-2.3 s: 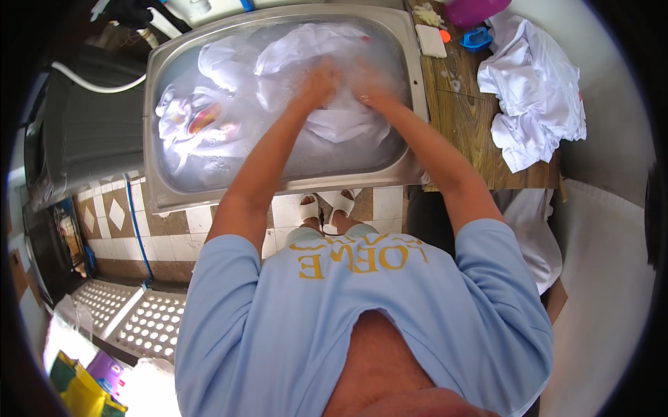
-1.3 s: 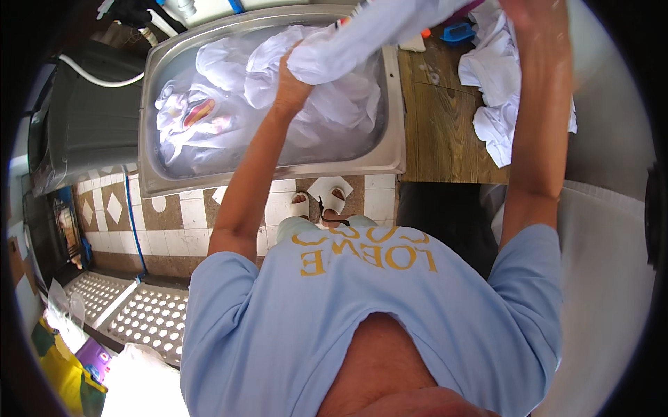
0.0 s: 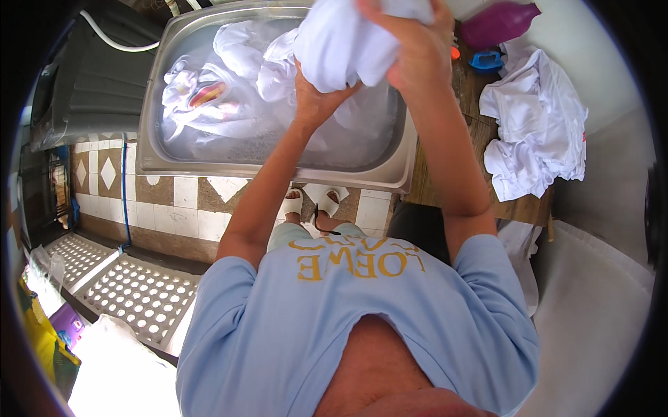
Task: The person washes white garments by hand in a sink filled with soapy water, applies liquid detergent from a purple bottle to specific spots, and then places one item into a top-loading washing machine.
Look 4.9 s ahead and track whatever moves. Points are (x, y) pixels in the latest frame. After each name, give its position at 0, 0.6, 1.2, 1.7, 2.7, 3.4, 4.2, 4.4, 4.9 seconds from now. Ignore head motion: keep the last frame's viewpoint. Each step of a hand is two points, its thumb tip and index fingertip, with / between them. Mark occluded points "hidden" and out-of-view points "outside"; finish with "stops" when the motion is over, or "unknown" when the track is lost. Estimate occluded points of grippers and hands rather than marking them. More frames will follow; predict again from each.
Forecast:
white shirt with colorful logo: (350, 42) (355, 83) (349, 95) (369, 93) (269, 72) (58, 216) (46, 217) (41, 216) (42, 209)
left hand: (354, 87)/(319, 47) (351, 83)/(325, 42) (327, 73)/(324, 65) (375, 107)/(376, 98) (309, 120)/(304, 115) (59, 235)/(64, 233) (33, 247)/(36, 245) (26, 251)/(29, 247) (22, 233)/(24, 231)
right hand: outside (418, 78)/(383, 52) (402, 65)/(374, 57) (346, 64)/(334, 66) (267, 70)/(270, 70) (40, 205)/(40, 203) (47, 186)/(46, 189) (40, 186)/(40, 189) (40, 198)/(45, 201)

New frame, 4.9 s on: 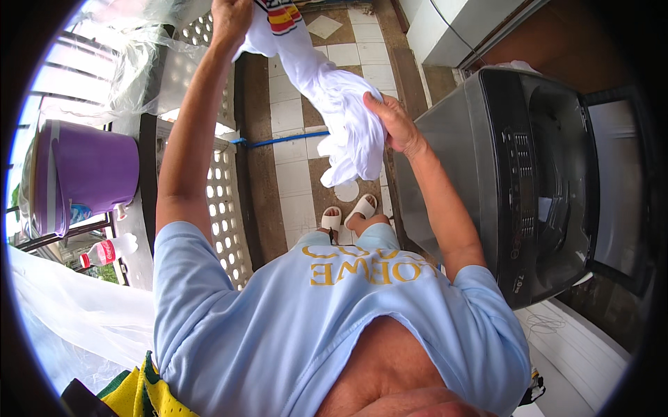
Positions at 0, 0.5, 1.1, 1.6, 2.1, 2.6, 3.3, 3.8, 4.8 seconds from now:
white shirt with colorful logo: (334, 99) (351, 41) (336, 15) outside outside (351, 0) outside (378, 9) (618, 197)
left hand: outside (342, 41)/(332, 23) outside outside outside outside (350, 0)/(353, 6) outside unknown
right hand: (364, 95)/(349, 105) (366, 9)/(349, 4) outside outside outside outside outside outside (639, 141)/(631, 122)

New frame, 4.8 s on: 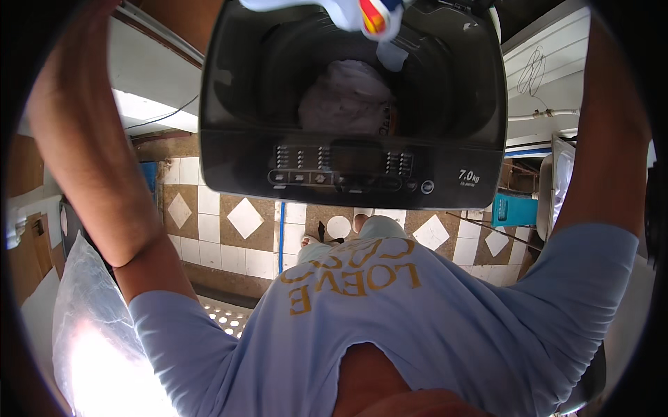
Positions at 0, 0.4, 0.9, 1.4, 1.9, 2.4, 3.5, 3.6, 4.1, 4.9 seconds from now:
white shirt with colorful logo: (350, 13) (420, 53) (406, 93) hidden hidden hidden hidden hidden hidden hidden
white garment with small red tag: hidden hidden hidden (586, 191) (586, 191) (586, 191) (590, 192) (596, 193) (603, 200) (603, 202)
right hand: outside (438, 46)/(421, 31) (506, 123)/(500, 99) (519, 261)/(517, 254) (550, 285)/(549, 281) (586, 232)/(585, 228) (599, 187)/(598, 185) (605, 189)/(604, 187) (611, 199)/(611, 197) (612, 200)/(610, 194)

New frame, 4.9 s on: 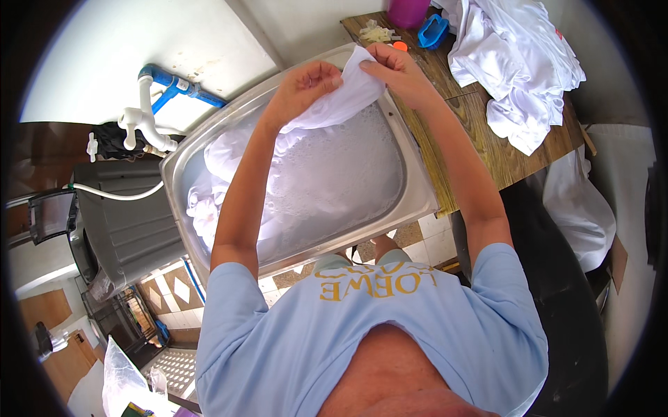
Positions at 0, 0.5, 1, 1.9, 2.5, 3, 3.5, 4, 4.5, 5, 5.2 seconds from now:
white garment with small red tag: (339, 99) (352, 99) (348, 107) (360, 110) (404, 135) (395, 129) (395, 123) stops
left hand: (336, 76)/(340, 73) (347, 82)/(353, 85) (344, 78)/(351, 76) (384, 81)/(389, 77) (424, 102)/(429, 106) (428, 113)/(425, 108) (425, 108)/(423, 102) stops
right hand: (362, 67)/(353, 62) (392, 75)/(392, 76) (370, 82)/(367, 73) (414, 93)/(374, 83) (446, 138)/(446, 129) (444, 136)/(442, 129) stops

